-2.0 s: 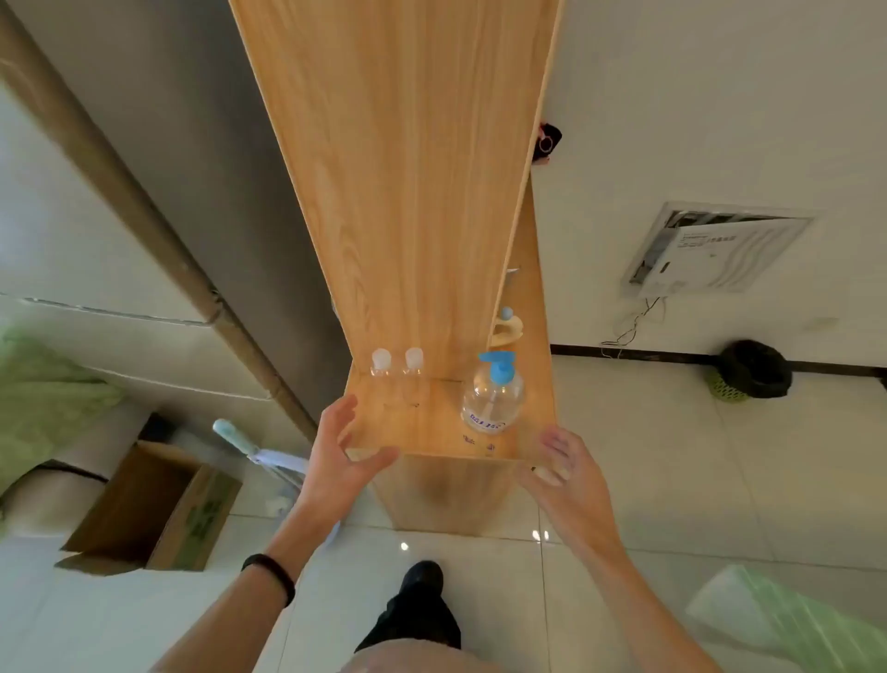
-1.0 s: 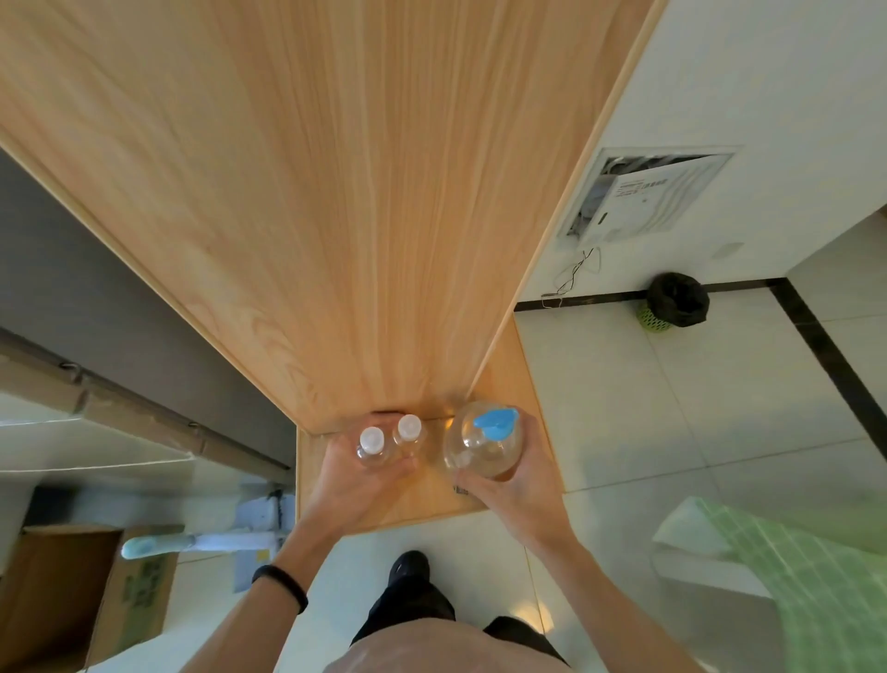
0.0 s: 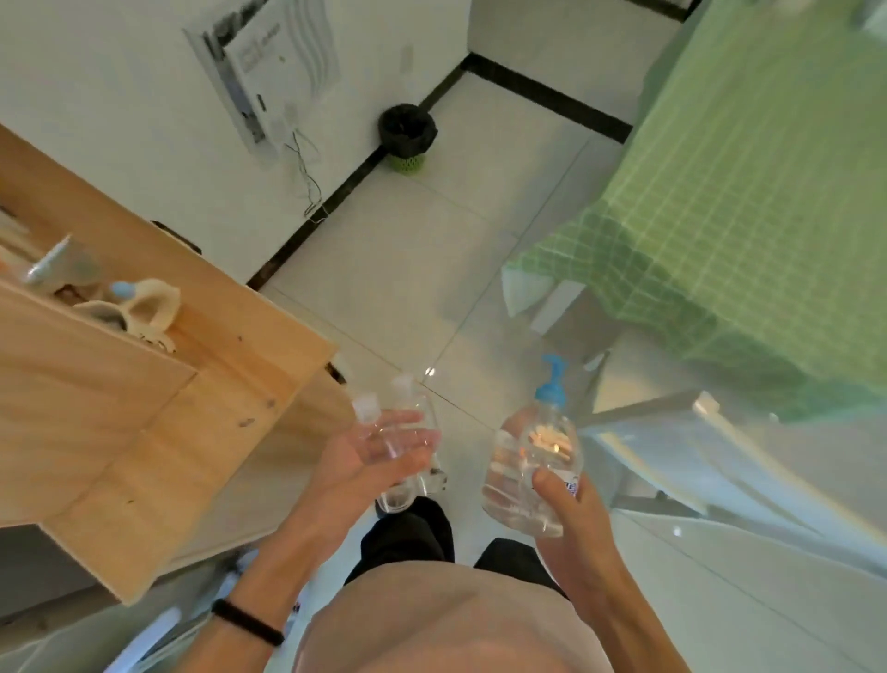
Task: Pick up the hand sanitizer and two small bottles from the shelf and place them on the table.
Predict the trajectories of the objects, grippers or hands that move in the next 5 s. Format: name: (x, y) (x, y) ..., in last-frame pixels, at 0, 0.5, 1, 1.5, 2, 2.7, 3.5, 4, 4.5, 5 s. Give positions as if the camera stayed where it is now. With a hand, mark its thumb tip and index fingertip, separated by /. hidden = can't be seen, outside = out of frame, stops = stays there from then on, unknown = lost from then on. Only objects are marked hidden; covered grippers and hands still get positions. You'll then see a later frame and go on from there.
hand sanitizer bottle with blue pump: (534, 465) outside outside outside outside outside outside outside outside outside
small clear plastic bottle: (384, 462) outside outside outside outside outside outside outside outside outside
small clear plastic bottle: (419, 441) outside outside outside outside outside outside outside outside outside
small translucent white cap: (366, 408) (751, 619) outside outside outside outside outside outside outside outside
small translucent white cap: (405, 387) (800, 626) outside outside outside outside outside outside outside outside
left hand: (433, 458)/(426, 416) outside/(754, 637) outside outside outside outside outside outside outside outside
right hand: (522, 478)/(514, 446) outside outside outside outside outside outside outside outside outside

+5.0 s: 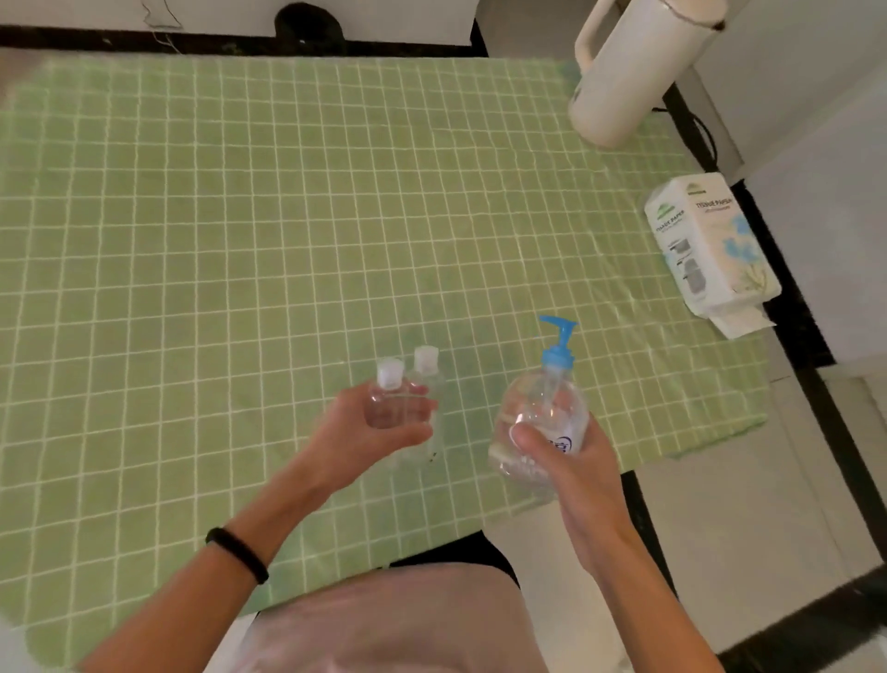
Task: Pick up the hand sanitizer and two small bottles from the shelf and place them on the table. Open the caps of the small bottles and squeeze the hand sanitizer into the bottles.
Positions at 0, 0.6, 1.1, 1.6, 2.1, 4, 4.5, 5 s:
hand sanitizer bottle with blue pump: (541, 420) (594, 284) (601, 287) (605, 295) stops
small clear plastic bottle: (388, 413) (505, 308) (507, 302) (515, 304) (527, 311) hidden (542, 343) (542, 348)
small clear plastic bottle: (424, 407) (533, 302) (532, 300) (533, 290) stops
small translucent white cap: (389, 372) (512, 295) (511, 289) (518, 276) (530, 283) hidden (583, 330) (584, 340)
small translucent white cap: (425, 359) (547, 283) (552, 285) stops
left hand: (427, 433)/(426, 397) (531, 324)/(530, 289) (539, 320)/(528, 292) (529, 337)/(512, 286) (545, 331)/(514, 290) unknown
right hand: (511, 435)/(537, 381) (566, 314)/(599, 261) (573, 314)/(611, 266) (582, 325)/(617, 267) (599, 319)/(625, 292) unknown

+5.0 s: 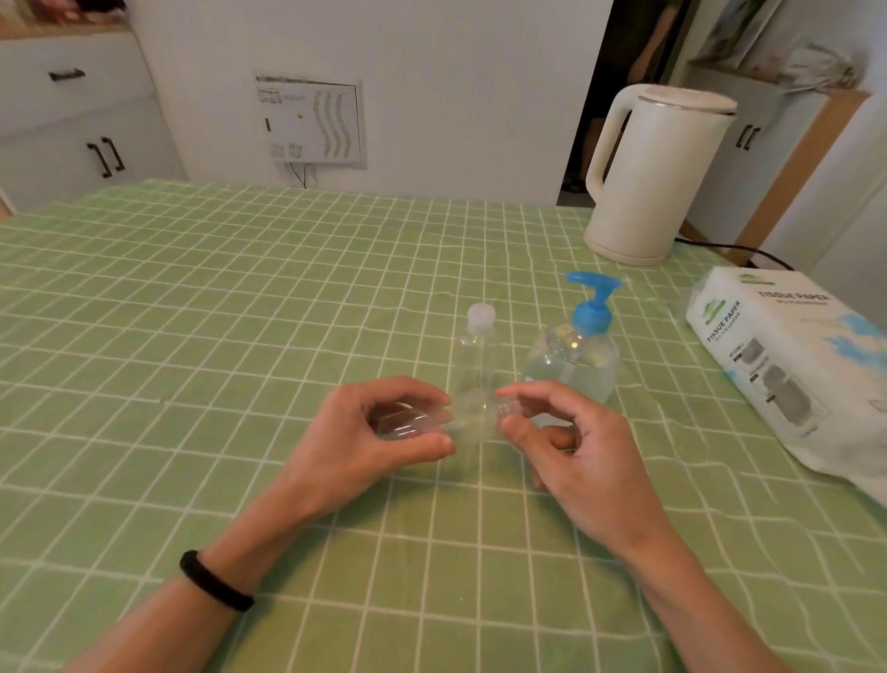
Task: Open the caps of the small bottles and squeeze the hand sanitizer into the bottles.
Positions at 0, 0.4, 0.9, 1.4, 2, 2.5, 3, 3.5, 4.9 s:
small clear plastic bottle: (437, 418) (354, 338) (340, 349) stops
small clear plastic bottle: (477, 361) (477, 361) (477, 361) (477, 361) (455, 378) (473, 413) (470, 397) (475, 401) (449, 379)
small translucent white cap: (509, 408) (616, 400) (646, 422) (649, 420) stops
small translucent white cap: (481, 318) (481, 318) (481, 318) (481, 318) (514, 346) (534, 370) (529, 356) (570, 346) hidden
left hand: (452, 447)/(450, 400) (361, 354)/(368, 323) (355, 366)/(341, 315) (474, 380)/(437, 312) (474, 400)/(466, 344) (483, 410)/(498, 367) (469, 401)/(488, 367) (474, 404)/(489, 369) (461, 399)/(457, 346)
right hand: (504, 418)/(497, 390) (612, 410)/(610, 385) (630, 431)/(644, 424) (620, 358)/(610, 370) (511, 354)/(517, 326) (535, 357)/(516, 355) (545, 361)/(549, 311) (563, 348)/(558, 332) (595, 223)/(557, 254)

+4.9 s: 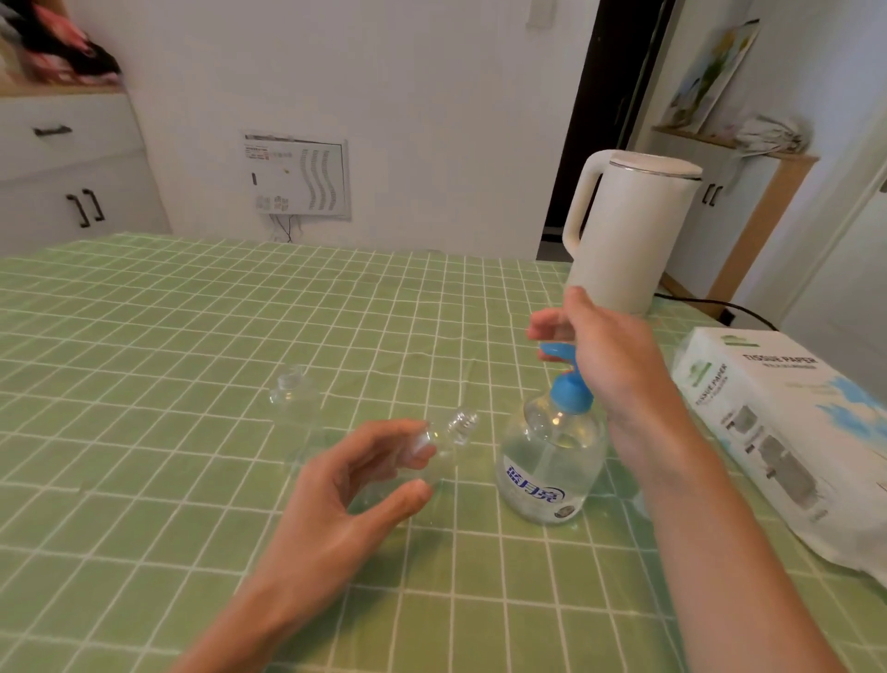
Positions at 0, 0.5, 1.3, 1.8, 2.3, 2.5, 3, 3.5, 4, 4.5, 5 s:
hand sanitizer bottle with blue pump: (552, 455) (552, 455) (543, 458) (537, 452) (530, 448) stops
small clear plastic bottle: (416, 459) (461, 359) (481, 379) (473, 374) (466, 369) (460, 362) stops
left hand: (425, 492)/(422, 425) (467, 386)/(472, 337) (489, 406)/(491, 346) (484, 405)/(483, 341) (476, 396)/(475, 337) (470, 394)/(470, 333) (478, 398)/(473, 334) (474, 391)/(474, 332) stops
right hand: (569, 290)/(532, 321) (545, 287)/(510, 325) (579, 334)/(547, 411) (569, 329)/(540, 407) (556, 336)/(533, 400) (566, 317)/(533, 400) (554, 337)/(530, 400) (556, 334)/(531, 401) (559, 325)/(532, 400) stops

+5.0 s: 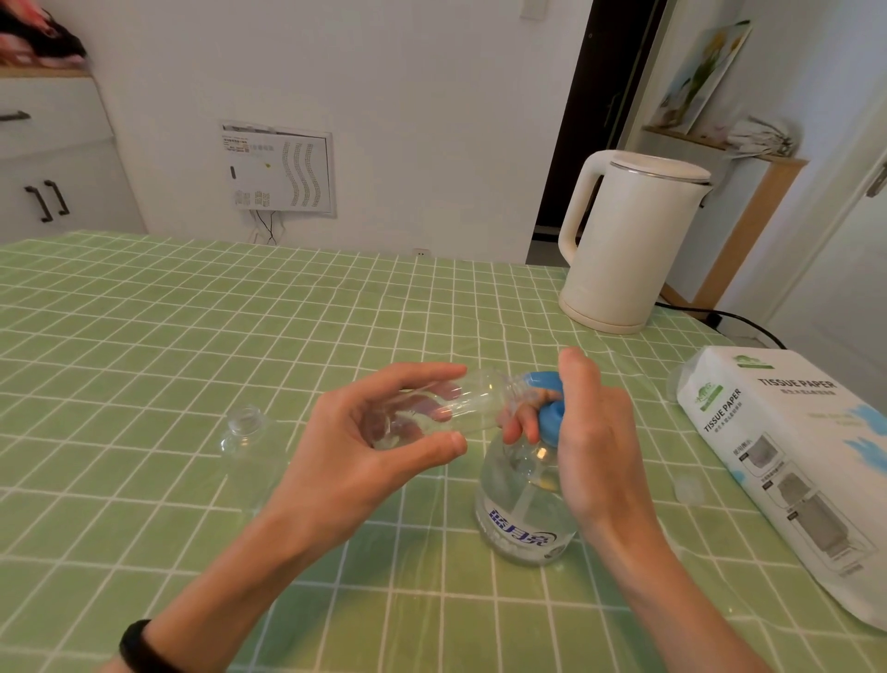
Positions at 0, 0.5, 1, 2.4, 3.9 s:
right hand: (567, 355)/(536, 449) (559, 370)/(535, 449) (558, 374)/(535, 451) (562, 364)/(531, 443) (575, 353)/(530, 447)

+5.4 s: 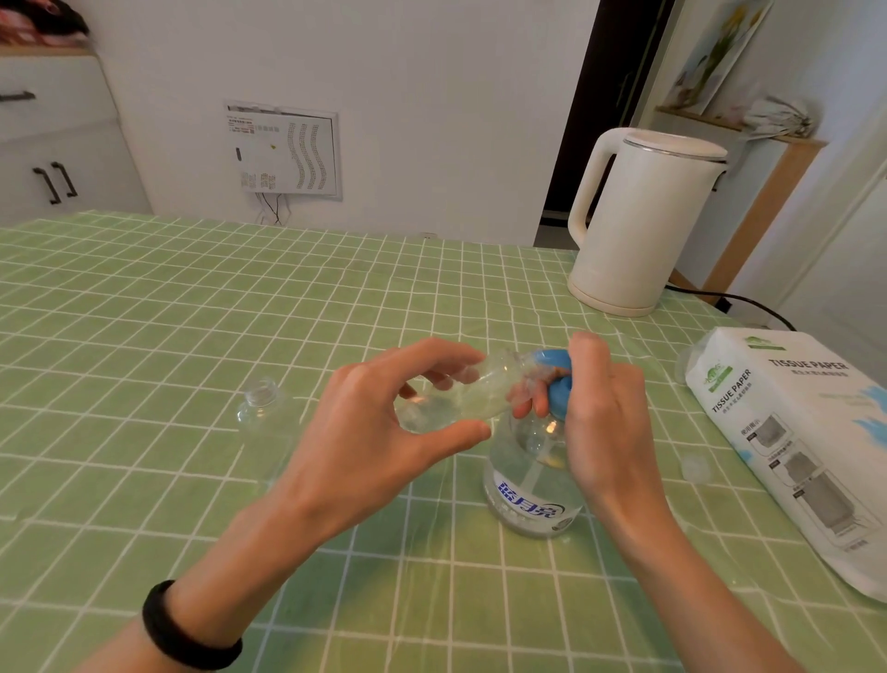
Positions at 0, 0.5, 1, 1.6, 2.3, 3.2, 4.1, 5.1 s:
left hand: (490, 428)/(483, 354) (480, 427)/(478, 356) (474, 425)/(471, 354) stops

